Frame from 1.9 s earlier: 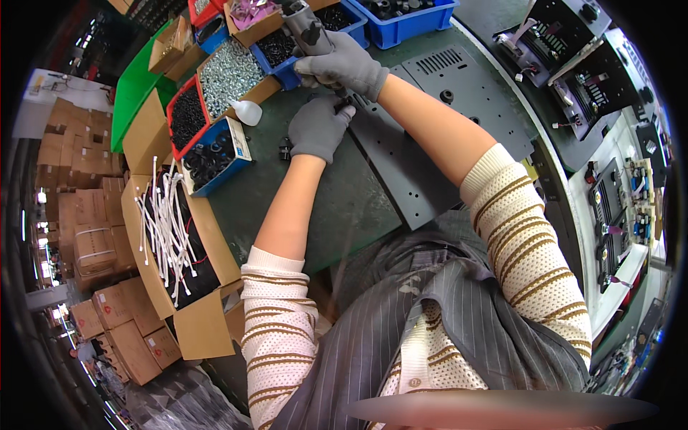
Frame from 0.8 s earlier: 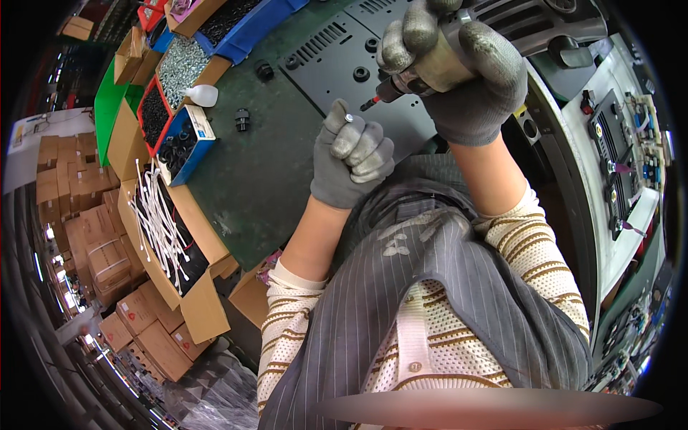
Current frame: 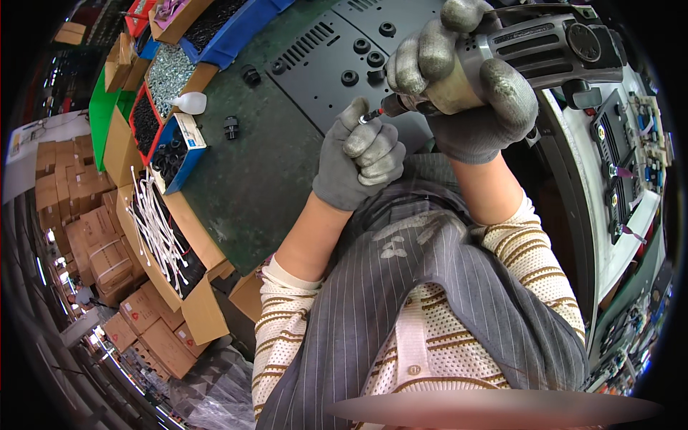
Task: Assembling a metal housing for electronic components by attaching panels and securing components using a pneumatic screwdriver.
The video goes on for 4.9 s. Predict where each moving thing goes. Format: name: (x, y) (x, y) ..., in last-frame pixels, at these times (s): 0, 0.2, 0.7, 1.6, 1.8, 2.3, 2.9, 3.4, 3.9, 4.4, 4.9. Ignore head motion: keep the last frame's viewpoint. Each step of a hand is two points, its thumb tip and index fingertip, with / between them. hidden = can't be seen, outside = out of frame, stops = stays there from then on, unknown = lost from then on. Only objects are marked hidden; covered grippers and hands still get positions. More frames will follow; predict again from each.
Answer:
pneumatic screwdriver: (489, 62) (496, 62) outside outside outside outside outside (483, 15) (515, 31) outside outside
round black rubber foot: (361, 45) (361, 45) (361, 45) (324, 26) (325, 27) hidden hidden hidden hidden hidden hidden
round black rubber foot: (387, 29) (387, 29) (387, 29) (387, 29) (387, 29) (387, 29) (387, 29) (387, 29) (387, 29) (387, 29) (349, 6)
handful of silver screws: hidden hidden hidden hidden hidden (279, 34) (318, 116) hidden hidden hidden hidden
silver screw: (363, 119) (370, 109) (371, 51) hidden hidden hidden hidden hidden hidden hidden hidden
left hand: (358, 98)/(344, 153) (360, 91)/(351, 146) (351, 49)/(339, 37) (340, 26)/(330, 23) (337, 28)/(330, 23) (275, 15)/(278, 10) (313, 88)/(329, 74) (344, 82)/(372, 88) (369, 87)/(392, 94) (381, 35)/(369, 19) (357, 12)/(348, 2)
right hand: (489, 68)/(442, 19) (483, 74)/(438, 29) outside outside outside outside (396, 30)/outside (446, 38)/outside (478, 42)/(450, 15) outside outside

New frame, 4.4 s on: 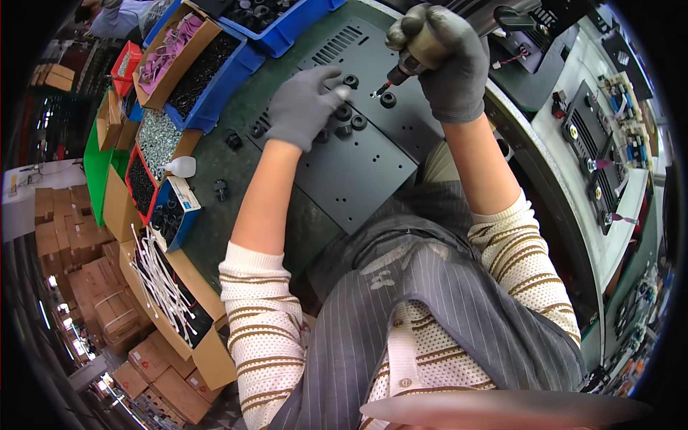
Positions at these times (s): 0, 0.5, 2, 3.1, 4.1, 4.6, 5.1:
pneumatic screwdriver: (457, 32) (331, 9) (456, 77) (515, 40) outside outside (470, 117)
round black rubber foot: (350, 82) (323, 77) (313, 64) stops
round black rubber foot: (388, 100) (388, 100) hidden (387, 97) (358, 28) stops
handful of silver screws: hidden hidden (330, 175) hidden hidden (292, 101) (331, 193)
silver screw: hidden hidden (336, 145) (422, 86) hidden hidden hidden
left hand: (345, 88)/(333, 72) (321, 66)/(312, 56) (322, 142)/(337, 130) (391, 103)/(377, 86) (366, 32)/(357, 27) (292, 73)/(307, 67) (328, 161)/(347, 152)
right hand: (455, 8)/outside outside (461, 86)/(408, 21) (521, 30)/outside outside outside (454, 141)/(434, 60)

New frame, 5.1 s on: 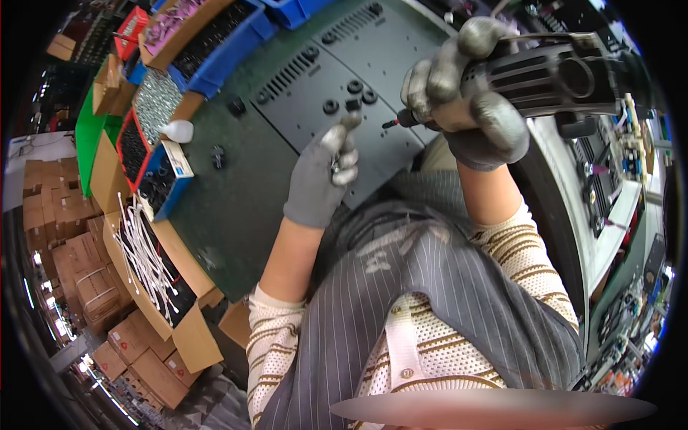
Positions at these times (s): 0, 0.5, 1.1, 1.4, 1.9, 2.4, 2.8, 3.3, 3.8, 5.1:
pneumatic screwdriver: (500, 86) (524, 142) (546, 109) (552, 75) (510, 48) (503, 41) (542, 94) (510, 129) (512, 126) (519, 93)
round black rubber foot: (369, 97) (369, 97) (372, 95) (453, 87) (475, 89) (482, 92) hidden hidden hidden hidden
round black rubber foot: (353, 105) (353, 105) (353, 105) (353, 105) (353, 105) (353, 105) (353, 105) (353, 105) (353, 105) (418, 130)
handful of silver screws: (335, 164) (368, 181) hidden hidden hidden (384, 91) (362, 150) (371, 176) hidden hidden
silver screw: hidden (383, 156) (452, 138) hidden hidden hidden hidden hidden hidden hidden
silver screw: hidden hidden hidden hidden hidden hidden hidden hidden (387, 156) (433, 137)
left hand: (337, 131)/(355, 125) (371, 144)/(394, 138) (369, 101)/(363, 80) (449, 95)/(444, 74) (469, 96)/(459, 82) (399, 65)/(412, 63) (363, 117)/(381, 108) (376, 139)/(398, 129) (380, 138)/(399, 142) (415, 135)/(408, 117)
right hand: (483, 107)/(472, 33) (526, 165)/(518, 96) (559, 104)/(544, 50) (559, 67)/(554, 38) (497, 40)/(502, 21) (484, 37)/(483, 17) (534, 97)/(537, 34) (500, 150)/(492, 75) (524, 135)/(502, 65) (502, 97)/(506, 52)

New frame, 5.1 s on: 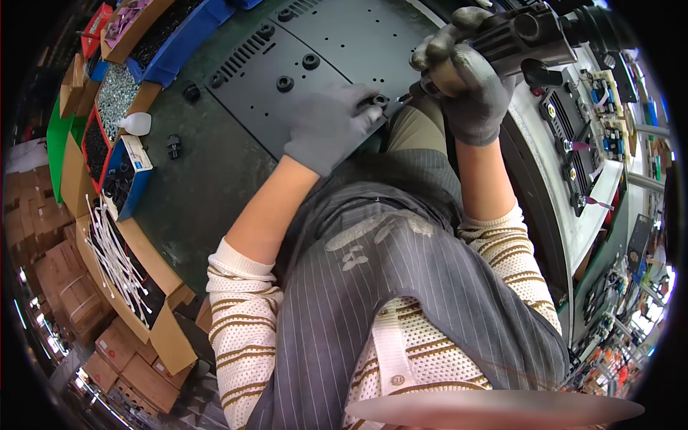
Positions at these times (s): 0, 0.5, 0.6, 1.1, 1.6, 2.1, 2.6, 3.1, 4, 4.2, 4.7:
pneumatic screwdriver: (489, 54) (420, 27) (416, 27) (466, 35) (434, 57) (432, 79) (489, 89) (491, 77) (403, 42) (458, 52) (447, 71)
round black rubber foot: (311, 61) (311, 61) (311, 61) (311, 61) (311, 61) (311, 61) (311, 61) (356, 109) (364, 121) stops
handful of silver screws: hidden hidden hidden (302, 114) (310, 148) (322, 148) hidden hidden (315, 120) (288, 134) (316, 167)
silver screw: hidden hidden hidden hidden (317, 117) (327, 119) (341, 129) (386, 125) hidden hidden hidden
left hand: (376, 109)/(370, 91) (391, 104)/(380, 92) (393, 104)/(376, 90) (302, 80)/(320, 71) (306, 100)/(328, 109) (311, 104)/(331, 110) (331, 100)/(347, 100) (363, 111)/(351, 94) (321, 91)/(326, 76) (290, 95)/(311, 87) (310, 114)/(335, 145)
right hand: (470, 57)/(473, 11) (381, 56)/(386, 17) (397, 79)/(398, 25) (455, 34)/outside (453, 71)/outside (458, 90)/outside (512, 105)/(485, 24) (487, 81)/(480, 27) (374, 69)/(362, 21) (434, 71)/(428, 1) (487, 87)/outside

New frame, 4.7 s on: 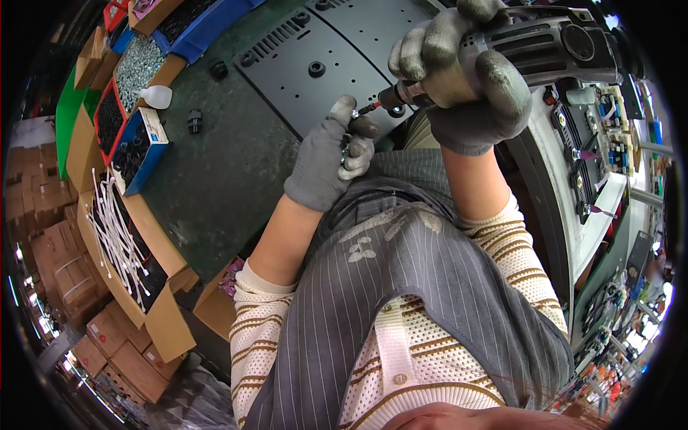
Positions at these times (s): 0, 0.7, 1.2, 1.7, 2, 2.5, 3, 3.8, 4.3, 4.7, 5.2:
pneumatic screwdriver: (495, 59) (511, 82) (432, 93) (355, 85) (333, 85) (359, 144) (344, 114) (339, 91) (339, 91) (336, 93) (339, 99)
round black rubber foot: (316, 69) (316, 69) (330, 167) (337, 161) stops
silver screw: (355, 114) (385, 126) (344, 160) hidden hidden hidden hidden hidden hidden hidden hidden
left hand: (344, 97)/(366, 129) (335, 77)/(317, 59) (346, 168)/(331, 145) (353, 161)/(333, 156) (349, 165)/(331, 157) (315, 142)/(294, 101) (250, 93)/(245, 68) (103, 91)/(100, 79) (139, 67)/(142, 57) (138, 65)/(139, 61) (119, 70)/(117, 66)
right hand: (526, 74)/outside (527, 94)/(495, 19) (406, 121)/(399, 57) (320, 135)/(308, 91) (307, 148)/(286, 101) (335, 148)/(297, 110) (349, 125)/(322, 119) (355, 102)/(319, 90) (355, 108)/(321, 93) (353, 109)/(320, 96) (360, 123)/(321, 100)

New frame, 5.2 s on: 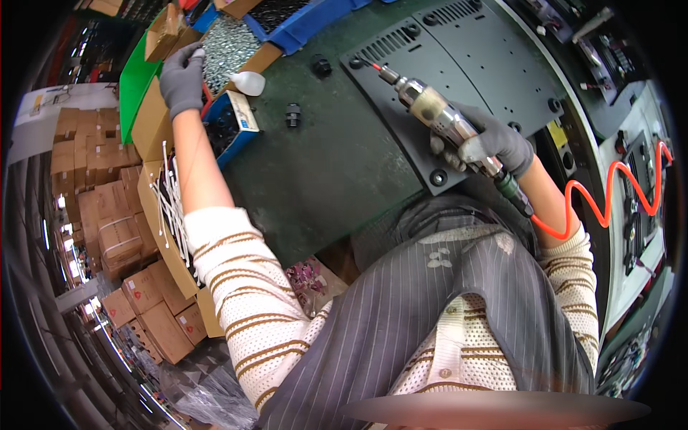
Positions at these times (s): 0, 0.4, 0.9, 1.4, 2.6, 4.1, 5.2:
pneumatic screwdriver: (451, 127) (505, 218) (521, 236) (534, 238) (538, 213) (505, 127) (500, 129)
black screw: hidden (398, 140) (455, 159) (489, 157) (508, 146) (451, 39) (444, 44)
left hand: (204, 50)/(201, 45) (393, 142)/(397, 129) (445, 155)/(453, 146) (461, 124)/(476, 87) (498, 156)/(516, 116) (187, 101)/(183, 100) (176, 107)/(171, 102)
right hand: (472, 156)/(431, 122) (510, 263)/(485, 201) (521, 277)/(508, 222) (529, 273)/(530, 216) (531, 239)/(539, 193) (504, 156)/(491, 114) (495, 155)/(485, 121)

